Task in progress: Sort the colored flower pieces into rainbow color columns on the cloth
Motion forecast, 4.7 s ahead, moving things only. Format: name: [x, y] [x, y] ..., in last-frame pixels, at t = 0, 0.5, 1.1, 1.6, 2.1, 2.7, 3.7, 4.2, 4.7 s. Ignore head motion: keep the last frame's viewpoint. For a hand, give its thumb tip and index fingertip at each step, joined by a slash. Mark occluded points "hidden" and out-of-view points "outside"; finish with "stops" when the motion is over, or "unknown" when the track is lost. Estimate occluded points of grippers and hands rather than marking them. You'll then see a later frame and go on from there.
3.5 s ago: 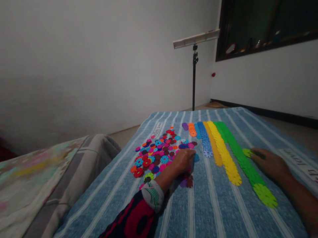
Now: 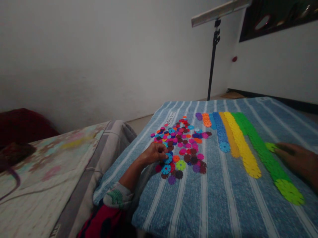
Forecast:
light blue flower piece: [166, 169] [167, 169] [167, 169] [203, 152] [225, 146] [225, 147] stops
left hand: [169, 158]/[163, 156] [165, 170]/[164, 167] [165, 171]/[161, 166] [200, 153]/[199, 152] [221, 146]/[222, 145] [219, 148]/[219, 147] [179, 141]/[180, 143] [159, 143]/[161, 144] [166, 147]/[165, 147]

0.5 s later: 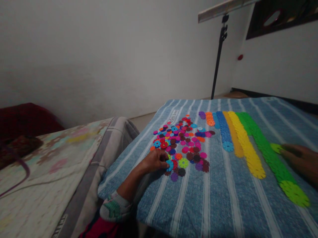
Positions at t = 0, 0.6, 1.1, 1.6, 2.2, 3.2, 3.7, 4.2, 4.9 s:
light blue flower piece: [169, 165] [169, 166] [206, 150] [228, 145] [228, 146] stops
light blue flower piece: [157, 144] [157, 144] [157, 144] [157, 144] [157, 144] [157, 144] hidden hidden [168, 145]
left hand: [168, 166]/[167, 164] [167, 167]/[164, 163] [203, 151]/[202, 150] [224, 144]/[225, 144] [222, 147]/[222, 146] [181, 139]/[182, 141] [161, 140]/[164, 141] [168, 145]/[168, 145] [166, 147]/[170, 142]
right hand: [281, 150]/[281, 148] [280, 149]/[279, 148] [277, 147]/[275, 144] [276, 146]/[273, 143] [277, 146]/[273, 143] [279, 148]/[279, 148] unknown

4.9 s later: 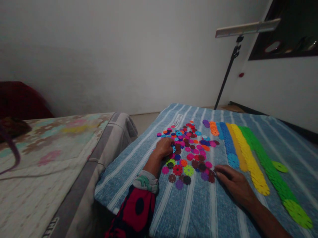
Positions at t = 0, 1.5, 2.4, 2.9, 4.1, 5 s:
light blue flower piece: [173, 149] [160, 146] [181, 144] [230, 159] [234, 161] [234, 164]
left hand: [170, 150]/[174, 146] [161, 150]/[159, 147] [182, 144]/[175, 144] [225, 160]/[223, 158] [226, 161]/[227, 160] [167, 141]/[168, 142]
right hand: [217, 173]/[213, 170] [217, 175]/[214, 172] [224, 165]/[219, 166] [266, 153]/[258, 153] [255, 155]/[248, 156] [247, 162]/[243, 163]

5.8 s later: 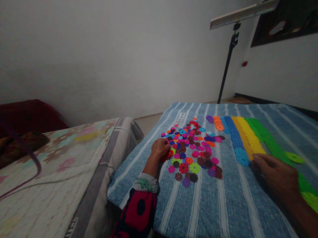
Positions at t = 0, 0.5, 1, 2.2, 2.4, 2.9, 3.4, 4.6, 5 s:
light blue flower piece: hidden hidden hidden hidden hidden [179, 131] [180, 129] hidden [213, 129]
left hand: [169, 146]/[168, 146] [169, 146]/[169, 147] [172, 148]/[172, 149] [181, 132]/[180, 131] [182, 133]/[180, 131] [177, 136]/[178, 132] [179, 134]/[179, 130] [198, 129]/[200, 127] [209, 132]/[208, 130]

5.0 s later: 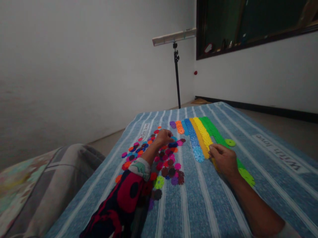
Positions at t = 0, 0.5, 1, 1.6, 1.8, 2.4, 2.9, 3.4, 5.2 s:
light blue flower piece: [174, 139] [201, 159] [200, 160] [200, 160] [200, 160] [200, 160] [200, 160] hidden hidden
light blue flower piece: hidden [173, 140] [173, 140] [173, 140] [173, 140] [175, 140] [193, 156] [203, 167] [196, 167]
left hand: [172, 142]/[172, 140] [200, 161]/[200, 158] [195, 162]/[194, 158] [191, 157]/[191, 155] [176, 144]/[177, 143] [173, 140]/[171, 140] [188, 153]/[186, 157] [197, 160]/[196, 162] [130, 169]/[135, 166]
right hand: [210, 147]/[207, 150] [211, 145]/[208, 148] [210, 146]/[208, 149] [210, 147]/[208, 150] [210, 147]/[208, 151] [210, 147]/[207, 150] [211, 146]/[208, 149] [211, 149]/[209, 151] [205, 159]/[204, 159]

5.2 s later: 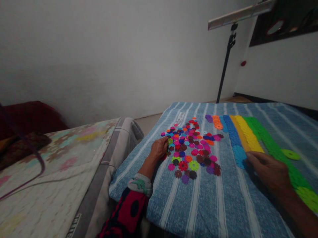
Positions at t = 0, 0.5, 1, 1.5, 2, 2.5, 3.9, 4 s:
lime green flower piece: [169, 141] [174, 141] [205, 154] [232, 162] [308, 188] [311, 192] [308, 195] [309, 195]
left hand: [166, 143]/[170, 142] [173, 140]/[173, 143] [202, 152]/[201, 155] [216, 161]/[217, 165] [195, 154]/[192, 158] [180, 152]/[178, 155] unknown
right hand: [249, 156]/[246, 156] [249, 153]/[246, 154] [228, 155]/[224, 153] [237, 161]/[231, 163] [317, 186]/[308, 188] outside/[307, 191] [306, 201]/[305, 190] [306, 201]/[305, 190]

